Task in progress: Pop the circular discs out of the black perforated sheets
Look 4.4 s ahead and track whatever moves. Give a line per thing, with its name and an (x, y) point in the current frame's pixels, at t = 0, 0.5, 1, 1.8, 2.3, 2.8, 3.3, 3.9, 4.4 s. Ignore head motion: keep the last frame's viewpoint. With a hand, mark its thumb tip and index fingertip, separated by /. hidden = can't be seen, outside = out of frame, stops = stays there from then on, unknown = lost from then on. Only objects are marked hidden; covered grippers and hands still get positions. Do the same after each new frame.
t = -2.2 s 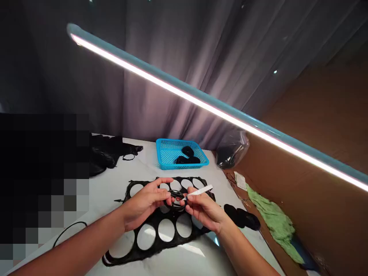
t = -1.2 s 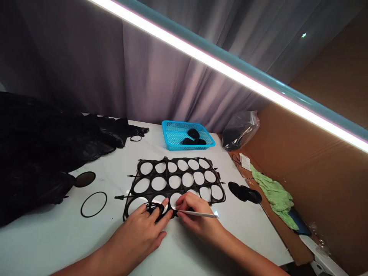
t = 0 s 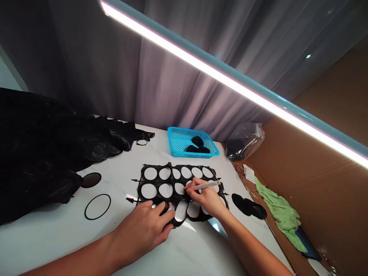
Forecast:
white tweezers: (204, 186) (198, 193) (198, 195) (189, 216) (228, 169) (220, 181) (218, 187) stops
black sheet with empty holes: (179, 195) (179, 192) (179, 191) (180, 192) (184, 195) (185, 190) stops
bunch of black rings: (164, 207) (166, 197) (164, 196) (165, 195) (161, 194) (178, 175) (185, 188) (186, 191) (187, 192)
left hand: (167, 222)/(173, 214) (172, 213)/(178, 199) (171, 214)/(177, 201) (170, 216)/(176, 200) (167, 213)/(175, 204) (190, 179)/(192, 179) (197, 184)/(197, 187) (196, 186)/(192, 198) (198, 185)/(191, 199)
right hand: (190, 188)/(195, 192) (184, 196)/(188, 200) (184, 196)/(185, 201) (183, 204)/(178, 202) (219, 173)/(222, 176) (203, 186)/(208, 189) (206, 190)/(210, 195) (207, 190)/(212, 196) (210, 188)/(211, 193)

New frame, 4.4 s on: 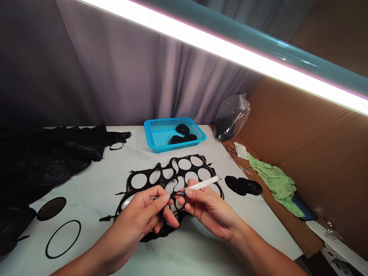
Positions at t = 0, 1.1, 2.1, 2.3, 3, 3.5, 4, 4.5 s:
white tweezers: (201, 185) (215, 208) (209, 175) (224, 173) (188, 174) (186, 172) (188, 174) (185, 194)
black sheet with empty holes: (171, 192) (171, 192) (169, 197) (176, 196) (182, 205) stops
bunch of black rings: (160, 203) hidden (106, 228) (117, 227) (158, 197) stops
thin black ring: (174, 202) (248, 186) hidden hidden hidden hidden hidden hidden
left hand: (172, 192)/(168, 209) (245, 160)/(237, 159) (121, 252)/(121, 253) (128, 246)/(128, 253) (167, 214)/(173, 192) (172, 218)/(174, 195) stops
right hand: (187, 192)/(192, 195) (225, 273)/(203, 244) (212, 172)/(208, 172) (223, 170)/(222, 173) (175, 183)/(177, 184) (176, 182)/(177, 184) (176, 183)/(179, 186) (180, 182)/(179, 183)

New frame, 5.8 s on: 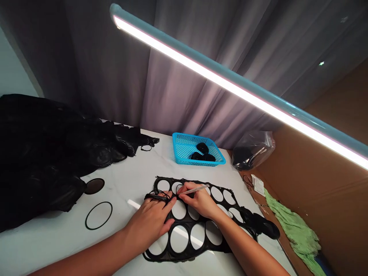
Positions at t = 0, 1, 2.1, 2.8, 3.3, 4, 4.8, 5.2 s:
white tweezers: (195, 189) (211, 173) (174, 205) (205, 192) (199, 209) (190, 232) (210, 223) (203, 247)
bunch of black rings: (157, 198) (151, 198) (145, 203) (153, 213) (152, 215) (153, 215) (150, 227) (152, 228)
left hand: (169, 217)/(176, 198) (161, 219)/(169, 199) (155, 226)/(161, 209) (162, 236)/(174, 219) (160, 240)/(175, 218) (161, 242)/(174, 218) (154, 270)/(174, 249) outside/(179, 251)
right hand: (181, 195)/(182, 199) (195, 173)/(198, 177) (161, 201)/(160, 205) (186, 197)/(191, 200) (182, 215)/(185, 219) (178, 221)/(178, 229) (189, 234)/(196, 237) (184, 249)/(189, 257)

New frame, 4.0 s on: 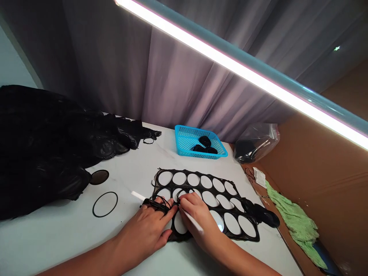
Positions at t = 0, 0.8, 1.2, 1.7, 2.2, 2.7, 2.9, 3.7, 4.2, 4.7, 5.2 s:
white tweezers: (192, 220) (212, 212) (205, 233) (211, 237) (210, 179) (181, 203) (180, 206) (220, 182) (236, 177) (240, 175) (239, 186)
black sheet with empty holes: (202, 205) (202, 205) (202, 205) (202, 205) (202, 205) (202, 205) (202, 205) (202, 210) (222, 203) stops
bunch of black rings: (156, 204) (153, 214) (155, 216) (153, 213) (140, 193) (138, 202) (138, 202) (140, 182) (197, 179) (198, 170) (200, 172)
left hand: (164, 229)/(177, 207) (158, 253)/(177, 235) (157, 259)/(181, 237) (157, 260)/(180, 239) (151, 224)/(162, 208) (146, 232)/(159, 210) (142, 233)/(159, 210) (157, 199)/(161, 184) (217, 192)/(210, 168) (197, 148)/(205, 151) (214, 209)/(223, 179)
right hand: (181, 210)/(180, 217) (192, 222)/(198, 224) (186, 235)/(191, 242) (200, 213)/(197, 220) (192, 182)/(197, 185) (166, 208)/(168, 213) (165, 208)/(166, 213) (200, 192)/(207, 194) (218, 184)/(221, 187) (224, 166)/(220, 170) (220, 167)/(212, 173)

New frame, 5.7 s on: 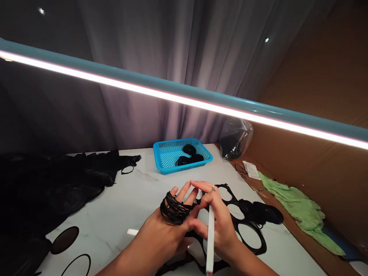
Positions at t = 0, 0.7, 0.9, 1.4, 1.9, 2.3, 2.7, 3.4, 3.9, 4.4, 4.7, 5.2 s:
white tweezers: (211, 234) (211, 237) (206, 208) (197, 157) (204, 162) (234, 239) (296, 251) (193, 262) (213, 203) (213, 213) (214, 239) (213, 223)
black sheet with empty holes: (216, 230) (216, 230) (216, 230) (216, 230) (207, 226) (211, 230) (264, 225) (260, 217) stops
bunch of black rings: (175, 209) (175, 215) (178, 211) (180, 168) (196, 157) (198, 161) stops
thin black ring: (75, 268) (75, 268) (75, 268) (75, 268) (75, 268) (75, 268) (75, 268) (147, 265) (177, 216) (177, 218) (179, 216) (171, 221)
left hand: (188, 231)/(202, 204) (186, 246)/(184, 248) (184, 239)/(183, 242) (164, 197)/(178, 189) (160, 239)/(169, 224) (196, 217)/(196, 228) (107, 236)/(113, 232) (146, 241)/(140, 251) (169, 203)/(170, 204) (169, 204)/(172, 205) (166, 201)/(178, 210) (151, 194)/(180, 199)
right hand: (189, 221)/(200, 212) (175, 228)/(195, 222) (180, 213)/(195, 212) (180, 158)/(193, 160) (194, 151)/(198, 152) (209, 225)/(224, 219) (271, 207)/(281, 211) (174, 250)/(164, 248) (189, 197)/(178, 203) (184, 210)/(177, 206) (183, 213)/(175, 208) (191, 201)/(199, 212)

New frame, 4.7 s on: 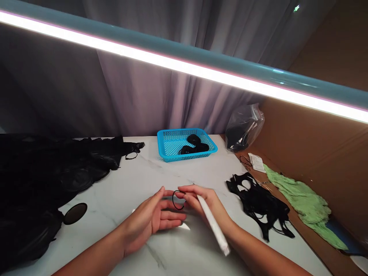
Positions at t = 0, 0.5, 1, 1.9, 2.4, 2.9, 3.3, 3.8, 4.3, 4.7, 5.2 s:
white tweezers: (212, 223) (212, 209) (204, 219) (204, 168) (197, 225) (203, 233) (216, 220) (175, 253) (241, 240) (327, 223) (218, 179)
thin black ring: (179, 200) (171, 204) (173, 206) hidden hidden hidden hidden hidden hidden hidden hidden
black sheet with mesh discs: hidden hidden hidden hidden (89, 167) (60, 199) (117, 214) (127, 217) (151, 203) (172, 264) (176, 211)
left hand: (167, 186)/(179, 195) (152, 178)/(180, 185) (155, 184)/(179, 185) (158, 197)/(163, 189) (94, 174)/(90, 166) (108, 165)/(112, 162) (182, 228)/(192, 226) (91, 237)/(95, 223) (16, 187)/(39, 184) (71, 228)/(77, 242) (143, 187)/(142, 182)
right hand: (183, 198)/(176, 192) (191, 187)/(199, 197) (181, 198)/(197, 201) (195, 160)/(204, 166) (178, 209)/(180, 218) (181, 208)/(182, 216) (198, 194)/(198, 205) (163, 229)/(160, 238) unknown

